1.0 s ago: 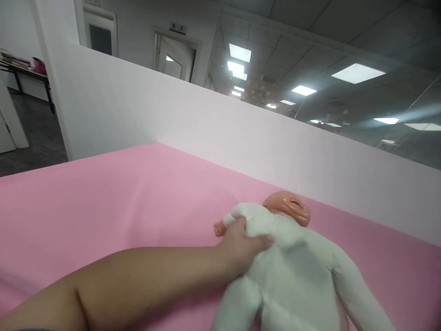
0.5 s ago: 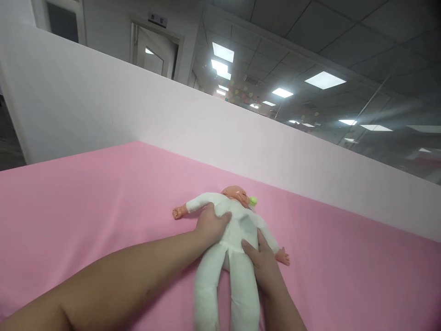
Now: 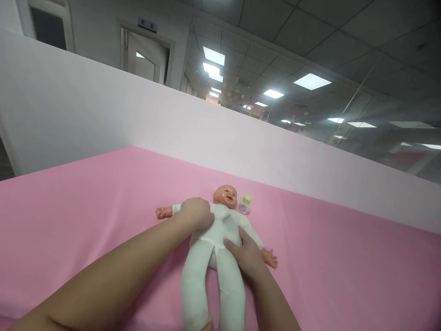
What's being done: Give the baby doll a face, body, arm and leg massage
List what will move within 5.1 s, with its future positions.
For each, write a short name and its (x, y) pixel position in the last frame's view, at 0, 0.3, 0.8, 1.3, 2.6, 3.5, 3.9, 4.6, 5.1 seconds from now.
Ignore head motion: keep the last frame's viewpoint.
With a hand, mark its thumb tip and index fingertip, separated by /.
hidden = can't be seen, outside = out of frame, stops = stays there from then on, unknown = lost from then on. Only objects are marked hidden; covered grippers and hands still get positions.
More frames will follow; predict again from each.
baby doll in white suit: (220, 234) (213, 236) (215, 240) stops
left hand: (214, 216)/(206, 214) (216, 190)/(214, 187) (215, 189)/(216, 191) (217, 193)/(216, 185) (218, 192)/(216, 186) (219, 192)/(216, 187) (218, 191)/(216, 187) stops
right hand: (227, 240)/(230, 227) (238, 214)/(238, 212) (225, 191)/(226, 188) stops

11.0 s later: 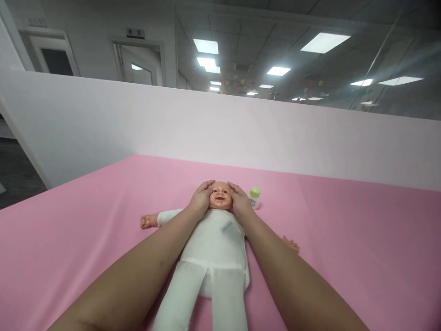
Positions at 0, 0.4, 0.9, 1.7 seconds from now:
left hand: (215, 186)/(215, 181) (221, 198)/(212, 180) unknown
right hand: (228, 188)/(228, 182) (220, 204)/(230, 180) (220, 201)/(234, 181) (230, 191)/(231, 182)

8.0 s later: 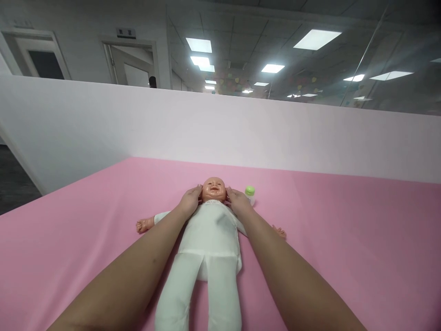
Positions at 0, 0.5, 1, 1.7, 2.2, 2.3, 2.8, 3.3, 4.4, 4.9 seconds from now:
left hand: (203, 183)/(210, 189) (204, 182)/(208, 191) (206, 183)/(206, 195) (239, 182)/(236, 178) (250, 180)/(248, 188) (249, 181)/(249, 187) (199, 192)/(212, 193) (191, 191)/(208, 192) (185, 190)/(206, 192) (181, 188)/(200, 190)
right hand: (227, 187)/(222, 192) (226, 188)/(224, 193) (241, 196)/(238, 193) (248, 200)/(251, 184) (250, 202)/(249, 186) (250, 201)/(248, 187) (224, 206)/(227, 185) (186, 248)/(197, 211) (185, 251)/(184, 220) (185, 252)/(189, 216)

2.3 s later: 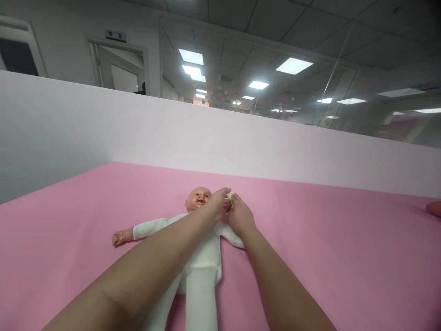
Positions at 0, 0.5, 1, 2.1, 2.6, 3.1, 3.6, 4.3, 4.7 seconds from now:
left hand: (231, 191)/(231, 196) (182, 201)/(195, 203) (174, 201)/(191, 201) (168, 199)/(189, 202) (164, 197)/(184, 200) (177, 200)/(196, 203) (186, 216)/(190, 215) (186, 226)/(195, 222) (208, 292)/(227, 275)
right hand: (232, 209)/(231, 196) (206, 215)/(210, 194) (164, 259)/(178, 221) (163, 263)/(165, 230) (163, 264)/(170, 226) (169, 254)/(179, 214) (189, 277)/(175, 258) (206, 232)/(205, 219) (214, 223)/(211, 224)

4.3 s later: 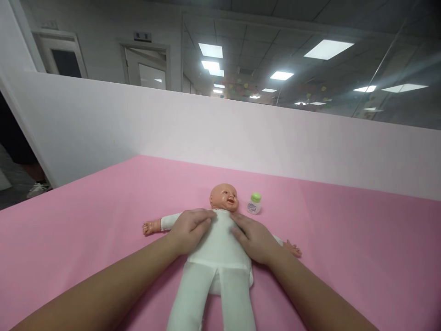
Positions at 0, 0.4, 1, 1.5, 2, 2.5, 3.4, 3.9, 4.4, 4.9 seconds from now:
left hand: (213, 222)/(221, 218) (240, 294)/(260, 279) (208, 215)/(214, 212) (205, 214)/(208, 220) (218, 225)/(223, 224) unknown
right hand: (233, 229)/(229, 215) (240, 221)/(235, 221) (239, 229)/(231, 224) (216, 269)/(207, 242) (242, 219)/(241, 224) (244, 218)/(245, 229) (212, 306)/(195, 272) (232, 229)/(230, 214) (238, 222)/(236, 223) (238, 223)/(235, 224)

